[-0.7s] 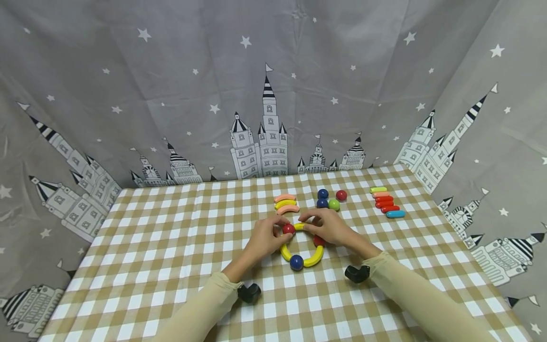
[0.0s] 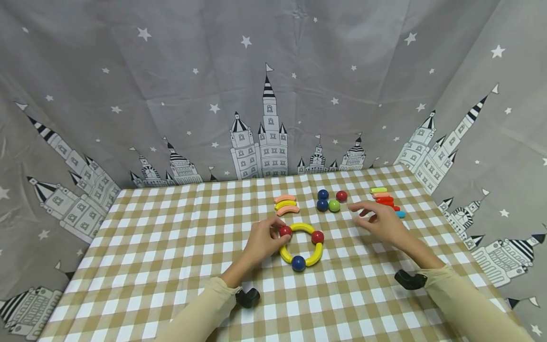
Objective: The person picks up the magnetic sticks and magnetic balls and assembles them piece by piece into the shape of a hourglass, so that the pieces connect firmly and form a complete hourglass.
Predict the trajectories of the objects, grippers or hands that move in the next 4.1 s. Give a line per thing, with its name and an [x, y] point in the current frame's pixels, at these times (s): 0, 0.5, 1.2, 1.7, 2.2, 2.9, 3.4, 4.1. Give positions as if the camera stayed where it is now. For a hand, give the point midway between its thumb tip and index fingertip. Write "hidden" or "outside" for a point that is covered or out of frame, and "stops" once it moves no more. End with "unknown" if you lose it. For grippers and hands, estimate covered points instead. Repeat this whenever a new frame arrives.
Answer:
short light blue magnetic stick: [401, 215] [396, 214] [395, 215] [393, 216] [392, 217] [369, 208] [340, 211] [320, 223]
right hand: [342, 214] [376, 212] [381, 215] [381, 217] [380, 217] [356, 208] [329, 210] [310, 221]

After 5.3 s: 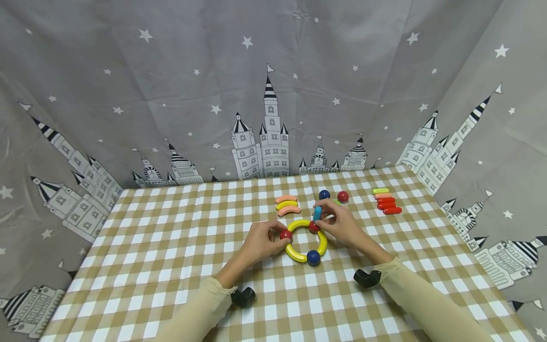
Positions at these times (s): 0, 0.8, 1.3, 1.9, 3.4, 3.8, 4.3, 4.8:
short red magnetic stick: [392, 211] [392, 211] [392, 211] [391, 214] [370, 217] [354, 220] [337, 229] [322, 236]
right hand: [304, 214] [357, 205] [379, 208] [381, 211] [358, 218] [343, 220] [325, 229] [311, 235]

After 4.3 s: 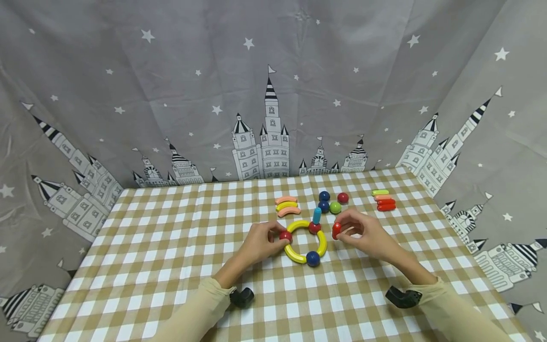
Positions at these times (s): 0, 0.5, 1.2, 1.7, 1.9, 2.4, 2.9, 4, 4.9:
short light blue magnetic stick: [316, 216] [316, 216] [316, 216] [316, 216] [316, 216] [303, 208] [298, 213] [298, 217] [295, 228]
short red magnetic stick: [337, 230] [322, 237] [315, 248] [315, 249] [316, 247] [327, 233] [331, 226] [330, 224] [324, 217]
left hand: [280, 236] [280, 236] [279, 236] [280, 234] [280, 235] [281, 243] [288, 250] [290, 222] [286, 235]
right hand: [325, 230] [311, 236] [304, 247] [302, 251] [302, 250] [313, 236] [317, 229] [317, 230] [311, 221]

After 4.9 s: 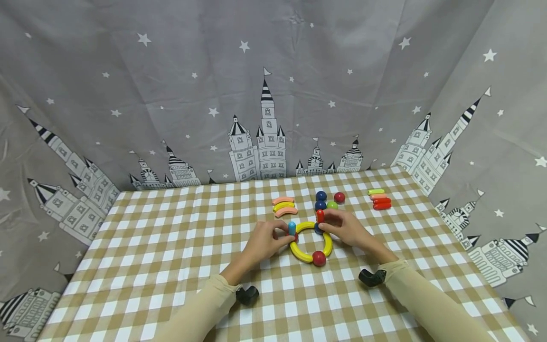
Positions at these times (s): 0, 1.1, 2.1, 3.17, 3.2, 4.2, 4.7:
short red magnetic stick: [382, 205] [382, 205] [381, 206] [378, 209] [378, 209] [375, 213] [367, 216]
right hand: [308, 221] [325, 219] [366, 205] [367, 209] [367, 209] [363, 212] [354, 217]

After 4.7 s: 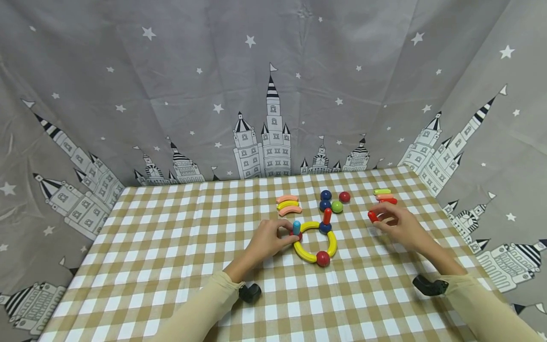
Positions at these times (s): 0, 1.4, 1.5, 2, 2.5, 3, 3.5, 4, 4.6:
short red magnetic stick: [373, 217] [330, 244] [327, 245] [326, 248] stops
right hand: [360, 218] [318, 242] [316, 244] [313, 247] [313, 247] [313, 248] [318, 241] [333, 213] [337, 194]

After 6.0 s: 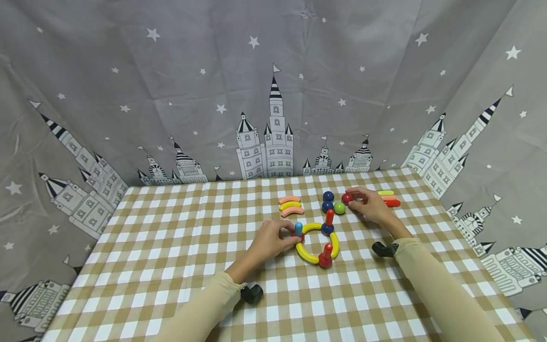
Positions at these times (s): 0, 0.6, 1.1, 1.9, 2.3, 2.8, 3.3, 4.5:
red magnetic ball: [347, 199] [352, 202] [356, 211] [337, 235] [332, 241] [323, 233] stops
right hand: [337, 198] [339, 202] [342, 210] [326, 235] [320, 243] [311, 233] [309, 232] [306, 232]

